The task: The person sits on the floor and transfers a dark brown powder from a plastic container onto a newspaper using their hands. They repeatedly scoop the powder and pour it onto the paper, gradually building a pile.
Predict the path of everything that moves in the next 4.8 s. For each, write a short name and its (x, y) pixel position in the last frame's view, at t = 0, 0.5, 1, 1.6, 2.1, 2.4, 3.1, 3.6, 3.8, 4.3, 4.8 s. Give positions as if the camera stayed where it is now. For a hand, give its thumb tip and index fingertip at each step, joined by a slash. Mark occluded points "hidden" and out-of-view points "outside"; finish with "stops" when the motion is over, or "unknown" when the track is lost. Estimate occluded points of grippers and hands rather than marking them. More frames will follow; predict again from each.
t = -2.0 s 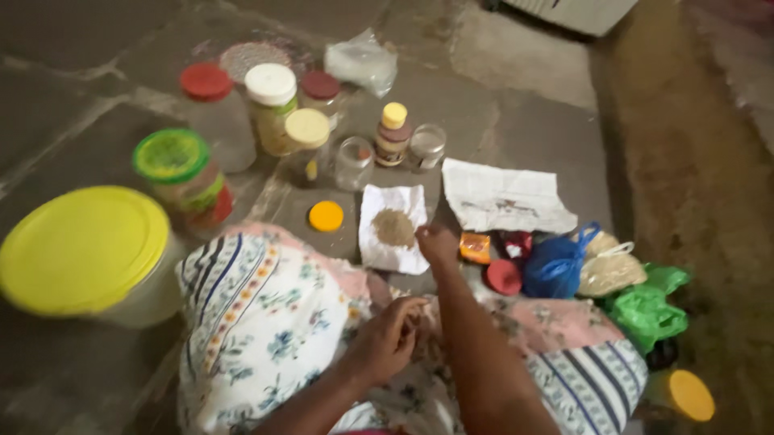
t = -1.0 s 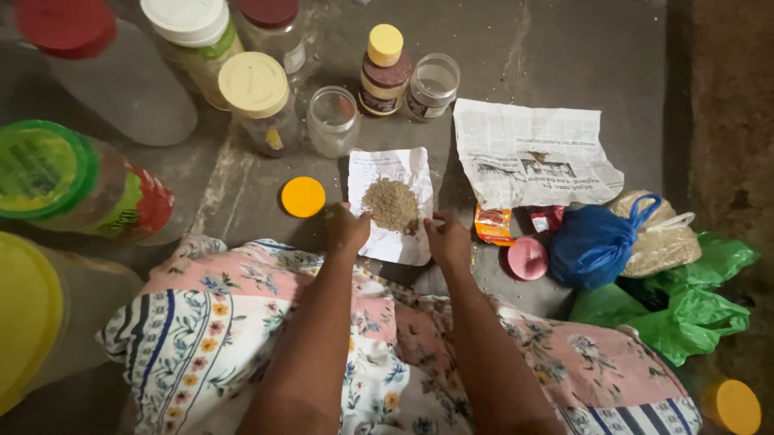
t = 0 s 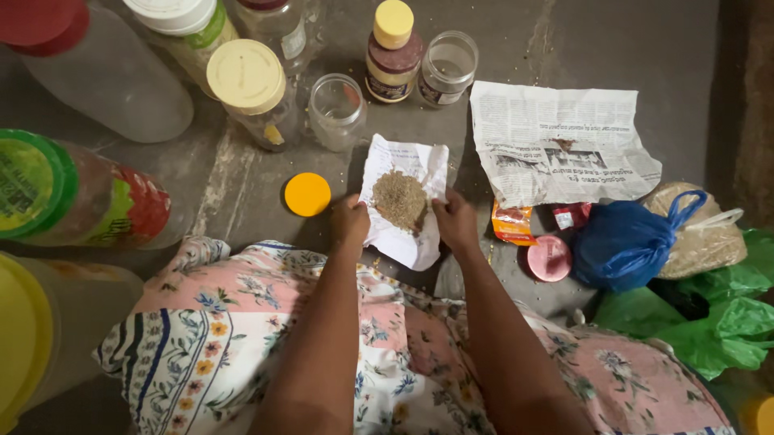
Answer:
white handwritten paper with seeds: (403, 201) (411, 195) (407, 180) (396, 182) (397, 190) (397, 197) (398, 198) (397, 208) (392, 201) (412, 165) (434, 153)
left hand: (363, 200)/(361, 196) (369, 180)/(373, 179) (334, 168)/(384, 156) (358, 148)/(397, 136) (364, 145)/(399, 139) (362, 147)/(396, 142) (363, 152)/(389, 152) (355, 167)/(374, 165) (351, 162)/(368, 159) (375, 158)/(378, 149) (419, 162)/(418, 143)
right hand: (435, 201)/(437, 192) (440, 202)/(431, 192) (442, 196)/(435, 184) (432, 197)/(423, 192) (432, 205)/(432, 199) (437, 206)/(431, 194) (449, 199)/(443, 197) (442, 207)/(444, 201) (413, 214)/(428, 171) (437, 192)/(444, 179) (458, 176)/(467, 165)

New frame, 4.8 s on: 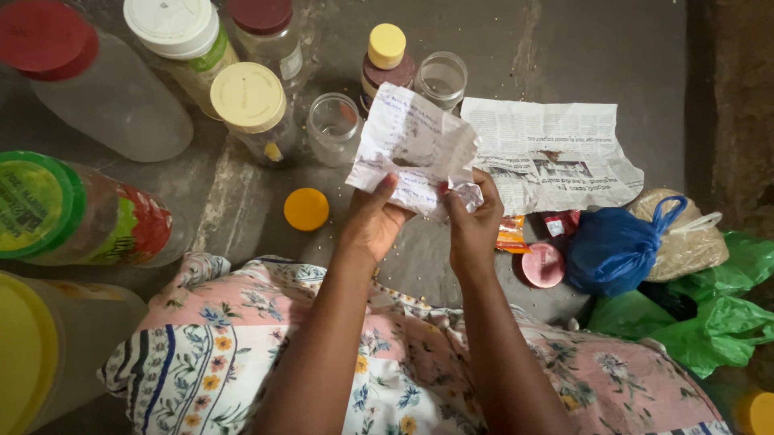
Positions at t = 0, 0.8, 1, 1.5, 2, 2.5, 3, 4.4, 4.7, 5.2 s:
white handwritten paper with seeds: (414, 152) (412, 159) (406, 160) (399, 164) (381, 156) (383, 170) (425, 200) (411, 207) (406, 209) (434, 222)
left hand: (393, 182)/(392, 149) (392, 177)/(390, 157) (396, 179)/(397, 167) (399, 182)/(394, 162) (394, 174)/(400, 174) (383, 176)/(381, 162) (423, 203)/(430, 196) (417, 201)/(415, 197) (402, 192)/(405, 194) (404, 183)/(442, 198)
right hand: (442, 188)/(452, 172) (442, 192)/(444, 172) (438, 197)/(456, 160) (428, 213)/(446, 159) (389, 219)/(420, 160) (440, 224)/(434, 171) (442, 202)/(442, 170) (434, 201)/(439, 187) (430, 197)/(414, 195) (439, 213)/(448, 195)

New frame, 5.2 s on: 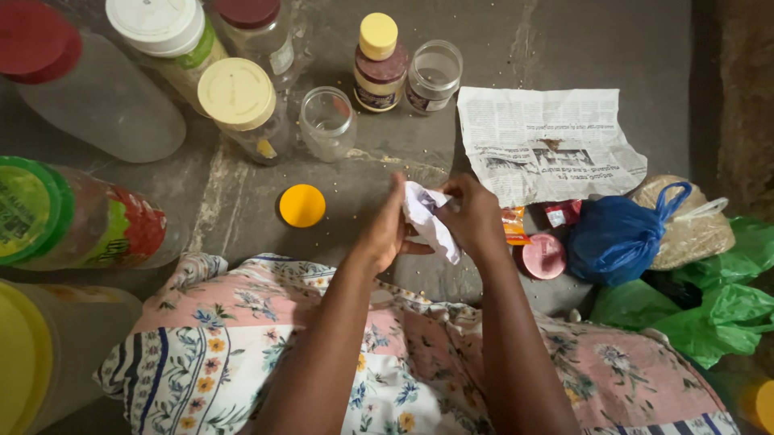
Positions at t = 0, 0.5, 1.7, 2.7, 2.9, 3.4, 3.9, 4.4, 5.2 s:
white handwritten paper with seeds: (429, 217) (425, 227) (462, 223) (563, 251) (567, 248) (569, 249) (573, 290) stops
newspaper sheet: (547, 145) (547, 145) (547, 145) (547, 145) (547, 145) (547, 145) (544, 140) (519, 170) (442, 213)
left hand: (398, 178)/(438, 193) (424, 212)/(426, 190) (426, 210)/(430, 181) (414, 216)/(412, 196) (412, 216)/(410, 196) (411, 213)/(408, 192) (395, 209)/(394, 195) (380, 200)/(376, 191) (361, 210)/(354, 204)
right hand: (434, 208)/(444, 190) (432, 206)/(440, 191) (434, 213)/(433, 202) (549, 244)/(569, 258) (554, 244)/(590, 268) (577, 239)/(616, 276) (483, 210)/(510, 190) (435, 225)/(444, 200) (400, 265)/(395, 264)

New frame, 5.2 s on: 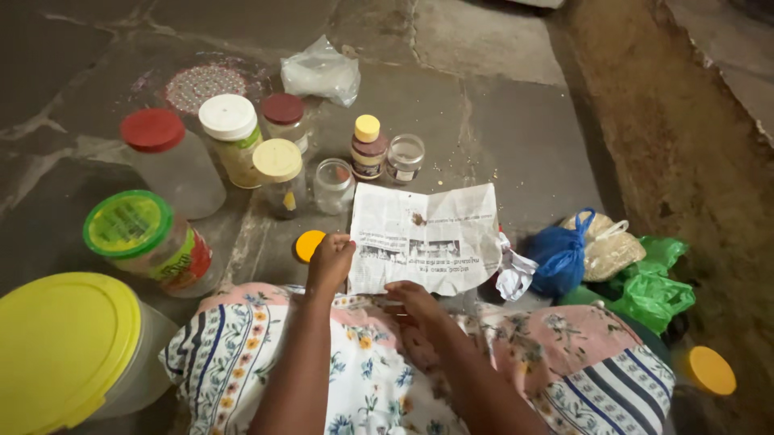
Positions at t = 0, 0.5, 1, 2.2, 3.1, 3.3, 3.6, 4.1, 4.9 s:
newspaper sheet: (423, 239) (419, 229) (416, 223) (417, 230) (426, 236) (428, 236) (428, 236) (428, 236) (423, 241)
orange jar lid: (310, 245) (310, 245) (285, 228) (323, 175) (326, 145) (355, 175) (390, 274) (402, 263) (409, 256)
small clear unlabelled jar: (334, 185) (334, 185) (334, 185) (334, 185) (334, 185) (334, 185) (334, 185) (314, 186) (329, 174)
left hand: (354, 242)/(347, 239) (358, 240)/(351, 237) (339, 226)/(324, 212) (333, 200)/(301, 163) (312, 146)/(309, 134) (336, 166)/(345, 154) (391, 253)/(394, 253) (348, 219)/(357, 174) (350, 201)/(315, 155)
right hand: (391, 290)/(388, 291) (411, 269)/(418, 261) (395, 280)/(396, 264) (396, 277)/(396, 265) (397, 273)/(401, 259) (399, 259)/(414, 238) (396, 265)/(399, 235) (402, 256)/(400, 240) (404, 258)/(417, 238)

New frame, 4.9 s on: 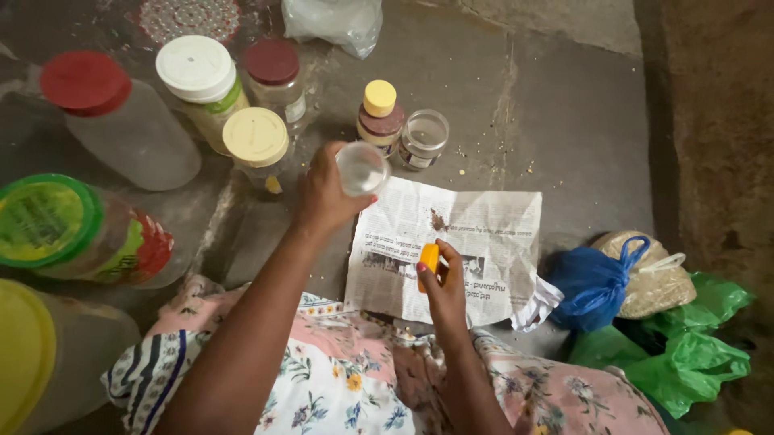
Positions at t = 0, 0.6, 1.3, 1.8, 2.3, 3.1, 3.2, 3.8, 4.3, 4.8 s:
newspaper sheet: (445, 251) (393, 234) (354, 238) stops
orange jar lid: (428, 266) (353, 254) (406, 225) (397, 236) (398, 235) (403, 240) (402, 237) (396, 226) (395, 215) (398, 222)
small clear unlabelled jar: (360, 172) (329, 178) (359, 227) (359, 239) (363, 238) (367, 242) (367, 240) (370, 228) (370, 219) (372, 221)
left hand: (374, 199)/(344, 146) (354, 205)/(321, 154) (392, 259)/(378, 169) (389, 267)/(369, 160) (390, 273)/(379, 162) (389, 275)/(382, 168) (389, 272)/(382, 164) (391, 261)/(378, 157) (388, 243)/(373, 150) (390, 250)/(384, 157)
right hand: (421, 266)/(437, 246) (339, 262)/(363, 241) (382, 241)/(396, 192) (381, 267)/(378, 201) (386, 269)/(386, 205) (384, 252)/(417, 217) (374, 257)/(404, 197) (381, 265)/(381, 190) (370, 246)/(393, 181) (372, 249)/(394, 174)

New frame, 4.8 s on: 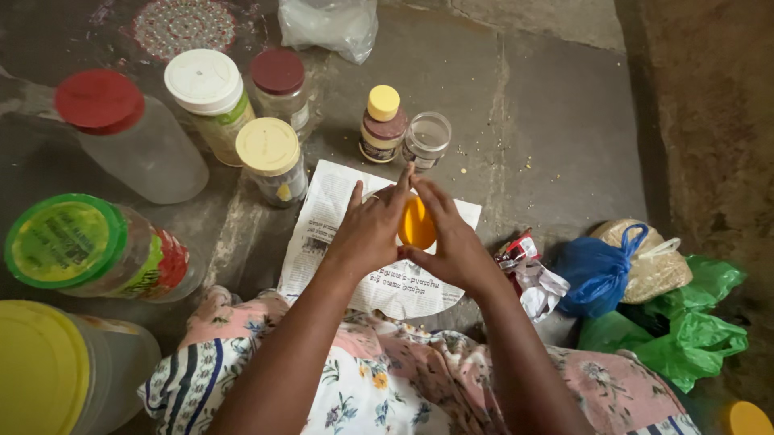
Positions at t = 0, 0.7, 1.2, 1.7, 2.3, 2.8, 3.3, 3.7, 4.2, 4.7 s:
newspaper sheet: (377, 240) (377, 240) (377, 240) (377, 240) (377, 240) (377, 240) (377, 240) (377, 240) (395, 245) (397, 240)
orange jar lid: (417, 222) (426, 215) (427, 215) (495, 152) (486, 146) stops
small clear unlabelled jar: (397, 224) (393, 211) (396, 211) (470, 170) (465, 168) (472, 166) stops
clear jar with cream lid: (273, 162) (273, 162) (273, 162) (275, 153) (278, 159) (276, 162) (273, 166) (273, 169) (289, 161) (417, 230)
small orange packet: (484, 269) (484, 269) (484, 269) (484, 269) (484, 269) (476, 267) (483, 267) (482, 259) (503, 258) (503, 258)
left hand: (411, 250)/(405, 161) (415, 242)/(413, 161) (411, 234)/(412, 159) (301, 161)/(257, 124) (307, 180)/(240, 136) (296, 179)/(236, 144) (297, 187)/(227, 149) (300, 176)/(234, 145) (324, 173)/(254, 132) (431, 259)/(412, 183)
right hand: (400, 249)/(417, 177) (409, 225)/(442, 198) (407, 233)/(430, 182) (475, 168)/(504, 136) (473, 152)/(513, 127) (476, 294)/(473, 295) (482, 287)/(483, 266) (490, 269)/(497, 253) (410, 299)/(407, 290) (416, 267)/(454, 189)

